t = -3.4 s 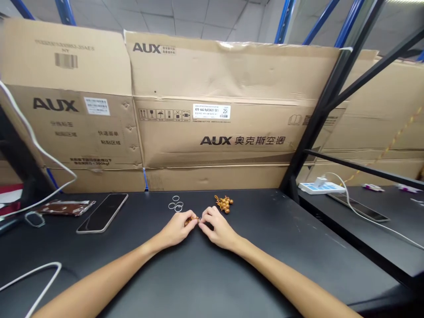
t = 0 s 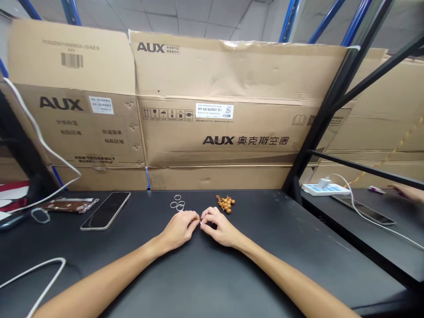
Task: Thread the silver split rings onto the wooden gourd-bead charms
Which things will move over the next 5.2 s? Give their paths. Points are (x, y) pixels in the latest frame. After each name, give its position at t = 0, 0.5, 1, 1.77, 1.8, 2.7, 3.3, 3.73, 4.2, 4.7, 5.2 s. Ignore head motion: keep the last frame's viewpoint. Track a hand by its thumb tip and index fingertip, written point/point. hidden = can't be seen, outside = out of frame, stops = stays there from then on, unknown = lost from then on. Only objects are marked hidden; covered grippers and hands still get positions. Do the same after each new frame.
wooden gourd-bead charm: hidden hidden (192, 216) (197, 220) (197, 220) (201, 215) (203, 211) (203, 211) (206, 212) (214, 206) hidden
silver split ring: (201, 223) (201, 222) (200, 222) (199, 216) (199, 216) (183, 212) (180, 208) hidden hidden hidden hidden
bunch of wooden gourd-bead charms: (226, 203) (226, 203) (226, 203) (226, 203) (226, 203) (226, 203) (223, 204) (221, 204) (221, 199) stops
left hand: (197, 220)/(199, 224) (199, 221)/(200, 226) (197, 216)/(198, 219) (198, 216)/(202, 213) (198, 216)/(201, 215) (183, 205)/(182, 200) (185, 210)/(184, 199) (183, 207)/(184, 204) stops
right hand: (201, 225)/(203, 230) (201, 224)/(204, 230) (201, 227)/(202, 231) (203, 218)/(202, 223) (203, 218)/(201, 223) (205, 218)/(202, 217) (208, 213)/(209, 201) (210, 213)/(212, 198) (202, 216)/(204, 212) (213, 208)/(210, 201) (216, 204)/(215, 203)

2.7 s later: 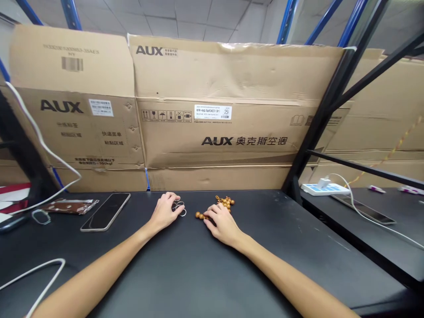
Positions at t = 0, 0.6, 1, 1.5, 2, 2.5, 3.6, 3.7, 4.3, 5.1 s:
wooden gourd-bead charm: (201, 216) (203, 212) (203, 212) (205, 213) (214, 207) hidden (227, 208) stops
silver split ring: (183, 213) (180, 209) hidden hidden hidden hidden (175, 204) stops
bunch of wooden gourd-bead charms: (226, 201) (223, 203) (221, 205) (220, 200) (218, 198) (218, 202) (228, 203) stops
left hand: (183, 206)/(182, 201) (185, 211)/(184, 200) (183, 208)/(184, 205) (183, 208)/(184, 203) (182, 208)/(182, 203) (181, 208)/(181, 203) (196, 226)/(196, 210) (200, 231)/(200, 212) (200, 241)/(200, 212) (203, 248)/(202, 215)
right hand: (205, 219)/(202, 218) (208, 214)/(209, 202) (210, 214)/(211, 198) (202, 217)/(204, 213) (213, 209)/(210, 202) (216, 205)/(215, 204) (203, 222)/(201, 209) (201, 226)/(198, 211) (204, 225)/(202, 207) (202, 225)/(201, 207)

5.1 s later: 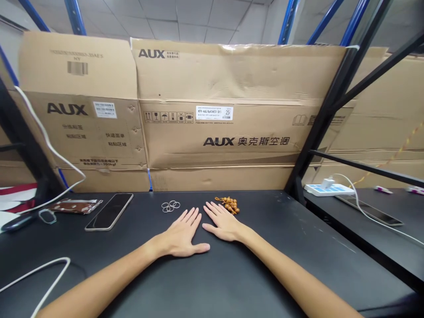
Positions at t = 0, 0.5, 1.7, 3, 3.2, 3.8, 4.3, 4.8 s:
wooden gourd-bead charm: (229, 208) (229, 208) (229, 208) (210, 213) (210, 219) (209, 216) (208, 220) (205, 223)
silver split ring: (177, 205) (177, 205) (183, 208) (199, 218) stops
right hand: (203, 225)/(203, 208) (202, 229)/(202, 209) (207, 220)/(205, 206) (210, 215)/(204, 208) (209, 212)/(204, 207) (211, 217)/(207, 214) (210, 220)/(207, 219) (207, 223)/(205, 223)

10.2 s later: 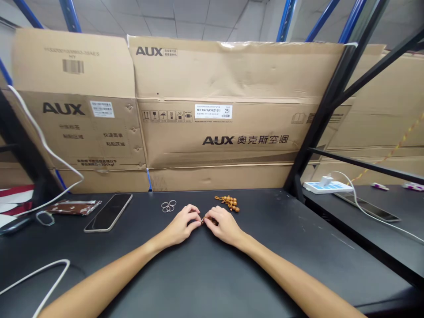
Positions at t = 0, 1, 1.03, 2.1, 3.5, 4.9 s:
wooden gourd-bead charm: (204, 222) (204, 223) (204, 224) (201, 190) stops
wooden gourd-bead charm: hidden hidden hidden (226, 201) (226, 201) (213, 204)
silver split ring: (170, 208) (170, 208) (170, 208) (170, 208) hidden (199, 217)
left hand: (201, 221)/(201, 226) (202, 223)/(201, 228) (202, 223)/(201, 228) (200, 226)/(200, 212) (197, 221)/(196, 211) (198, 223)/(203, 219)
right hand: (206, 219)/(207, 223) (205, 222)/(205, 226) (205, 222)/(205, 226) (205, 225)/(202, 211) unknown

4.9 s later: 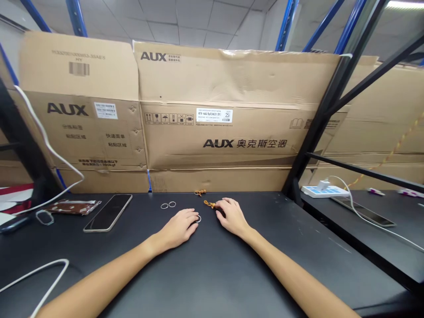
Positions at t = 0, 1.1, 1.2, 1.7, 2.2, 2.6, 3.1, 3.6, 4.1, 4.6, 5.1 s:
wooden gourd-bead charm: (213, 206) (209, 220) (208, 221) (203, 224) (203, 225) (204, 229) (204, 228) (202, 228) (206, 225) stops
left hand: (197, 225)/(202, 220) (201, 227)/(198, 230) (201, 227)/(198, 231) (198, 218)/(198, 225) (200, 220)/(200, 228) (201, 221)/(202, 229) (202, 220)/(202, 227) (201, 220)/(202, 226) (201, 222)/(199, 230) stops
right hand: (219, 211)/(214, 208) (210, 221)/(207, 221) (209, 221)/(207, 222) (205, 224)/(202, 223) (204, 224)/(204, 225) (204, 226)/(205, 230) (203, 225)/(204, 226) (202, 227)/(204, 229) (204, 225)/(206, 229) (202, 224)/(206, 230) (205, 221)/(206, 226)

